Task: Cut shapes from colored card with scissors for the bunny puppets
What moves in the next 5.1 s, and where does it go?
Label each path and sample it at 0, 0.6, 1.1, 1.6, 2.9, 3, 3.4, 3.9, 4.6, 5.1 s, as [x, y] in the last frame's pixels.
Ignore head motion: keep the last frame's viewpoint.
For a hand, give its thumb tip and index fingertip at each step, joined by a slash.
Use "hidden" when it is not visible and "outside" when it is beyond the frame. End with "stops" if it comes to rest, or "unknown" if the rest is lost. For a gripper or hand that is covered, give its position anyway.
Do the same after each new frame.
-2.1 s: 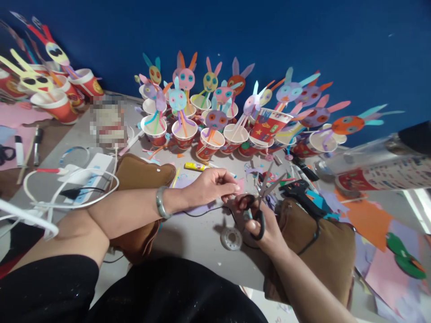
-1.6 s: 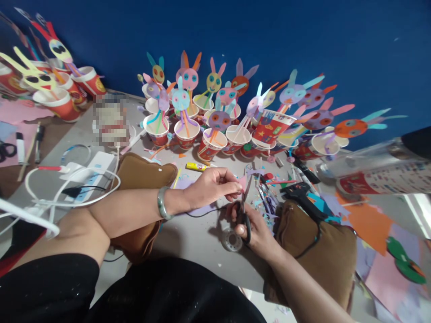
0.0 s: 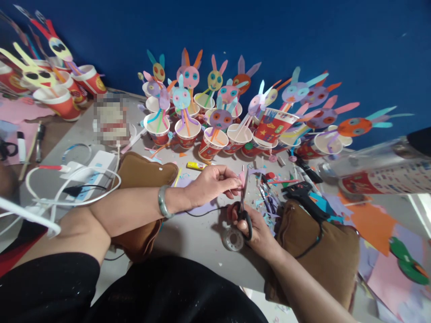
black-handled scissors: [242, 205] [242, 204] [242, 204] [250, 207] [245, 205] [245, 205] [245, 206] [246, 206] [273, 209] [272, 209]
small pink card piece: [242, 179] [240, 177] [240, 178] [239, 180] [241, 183] [241, 184] [240, 183] [239, 184] [249, 223] [247, 225]
left hand: [243, 183]/[236, 183] [243, 181]/[237, 182] [245, 181]/[238, 183] [242, 180]/[237, 184] [243, 185]/[239, 188] [243, 185]/[239, 188] [242, 186]/[238, 188] [240, 188]/[236, 188] [261, 226]/[248, 229] [257, 229]/[244, 229]
right hand: [238, 221]/[236, 222] [237, 216]/[236, 224] [235, 212]/[236, 225] [245, 218]/[243, 221] [239, 217]/[239, 222] [239, 216]/[240, 222] [238, 216]/[244, 224] [239, 217]/[247, 226] [253, 221]/[243, 211] [251, 222]/[249, 222]

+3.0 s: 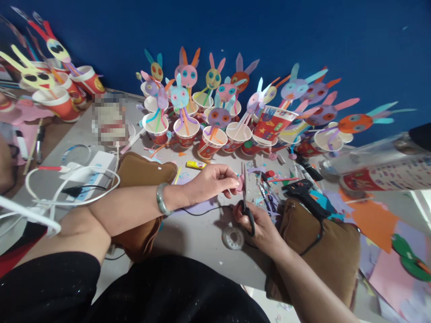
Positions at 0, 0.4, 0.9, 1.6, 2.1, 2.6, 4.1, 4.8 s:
black-handled scissors: [244, 204] [245, 204] [246, 204] [273, 207] [271, 207] [262, 197] [245, 207] [245, 206]
small pink card piece: [240, 182] [239, 182] [238, 183] [249, 222] [246, 224] [244, 208] [244, 191] [245, 188]
left hand: [242, 183]/[238, 187] [241, 185]/[237, 187] [239, 186]/[235, 186] [261, 224]/[248, 228] [257, 227]/[243, 228] [244, 212]/[239, 208] [249, 189]/[241, 192] [250, 189]/[241, 192]
right hand: [238, 215]/[240, 221] [238, 214]/[243, 222] [238, 216]/[247, 225] [252, 220]/[242, 210] [250, 221]/[248, 221] [242, 206]/[248, 211] [241, 225]/[238, 221] [241, 222]/[239, 221]

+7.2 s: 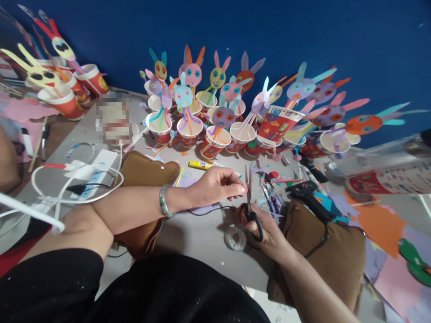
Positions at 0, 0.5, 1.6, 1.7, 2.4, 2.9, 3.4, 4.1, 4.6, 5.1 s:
black-handled scissors: [249, 207] [256, 205] [265, 196] [263, 197] [265, 196] [269, 214] [257, 212] [254, 211] stops
small pink card piece: [245, 188] [243, 191] [251, 209] [250, 209] [249, 203] [244, 176] [241, 169] stops
left hand: [247, 191]/[239, 192] [247, 191]/[238, 192] [250, 209]/[245, 207] [246, 212]/[243, 209] [252, 206]/[244, 206] [249, 174]/[240, 179] [243, 168]/[237, 174] stops
right hand: [249, 223]/[245, 227] [254, 219]/[252, 227] [245, 206]/[253, 213] [244, 206]/[252, 213] [248, 206]/[256, 213] [281, 250]/[253, 234] [271, 243]/[250, 237] [268, 243]/[248, 236] [266, 242]/[248, 236] [270, 242]/[250, 237]

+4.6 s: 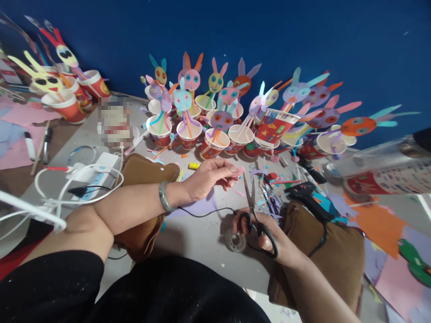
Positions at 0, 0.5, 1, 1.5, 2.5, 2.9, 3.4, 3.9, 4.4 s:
black-handled scissors: [252, 212] [253, 211] [254, 211] [259, 212] [268, 196] [256, 201] [263, 196] [260, 192] [255, 191]
small pink card piece: [241, 170] [241, 170] [243, 172] [247, 181] [245, 205] [242, 206] hidden hidden hidden
left hand: [244, 168]/[236, 176] [244, 167]/[237, 176] [246, 169]/[238, 177] [250, 179]/[243, 184] [246, 205]/[241, 207] [243, 211]/[237, 213] [218, 223]/[216, 221] [183, 226]/[187, 227] [185, 223]/[192, 221]
right hand: [265, 241]/[247, 236] [269, 242]/[249, 237] [272, 241]/[251, 238] [281, 240]/[257, 239] [244, 209]/[247, 209] [236, 211]/[245, 216] [242, 203]/[249, 210] [245, 197]/[252, 205] [243, 198]/[251, 205]

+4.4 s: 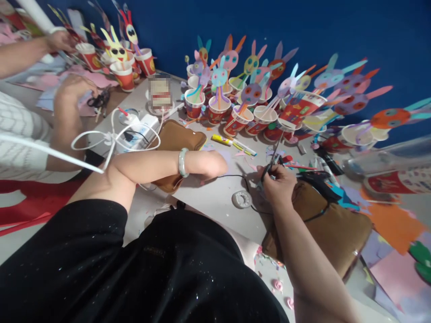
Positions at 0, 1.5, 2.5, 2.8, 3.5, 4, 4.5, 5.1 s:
black-handled scissors: [271, 161] [281, 210] hidden hidden [331, 167] [338, 173] [341, 178] [286, 173]
lavender card sheet: [222, 160] [222, 160] [217, 162] [248, 152] [286, 153] [291, 154] [303, 151] [298, 98]
left hand: [203, 180]/[210, 178] [166, 161]/[170, 160] [209, 152]/[215, 153] [234, 151]/[235, 149] [267, 152]/[267, 141] [277, 141]/[267, 153] [273, 162]/[266, 165] [281, 134]/[272, 135]
right hand: [258, 167]/[264, 174] [269, 216]/[275, 222] unknown

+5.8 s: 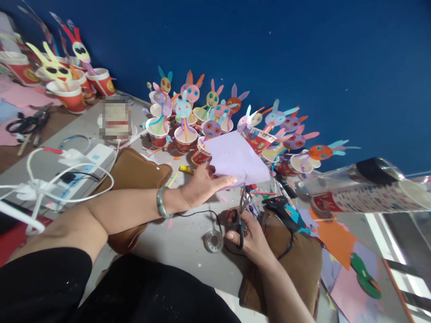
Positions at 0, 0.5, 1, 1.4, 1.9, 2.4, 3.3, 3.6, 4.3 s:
black-handled scissors: [240, 216] [252, 229] [283, 222] [284, 222] [283, 223] [286, 224] [298, 222] [269, 214] hidden
lavender card sheet: [236, 161] [260, 182] [244, 196] [250, 189] [250, 189] [254, 183] [250, 209] [241, 188] [259, 185]
left hand: [239, 179]/[234, 169] [236, 207]/[236, 200] [234, 226]/[237, 215] [206, 172]/[205, 170] [223, 227]/[214, 212] [240, 213]/[220, 210] [223, 186]/[229, 186] [230, 182]/[235, 193] [239, 207]/[235, 211]
right hand: [227, 234]/[230, 224] [242, 244]/[240, 228] [245, 209]/[257, 218] [246, 207]/[259, 216] [247, 207]/[259, 218] [251, 208]/[259, 218] [259, 209]/[261, 217] [252, 215]/[246, 213] unknown

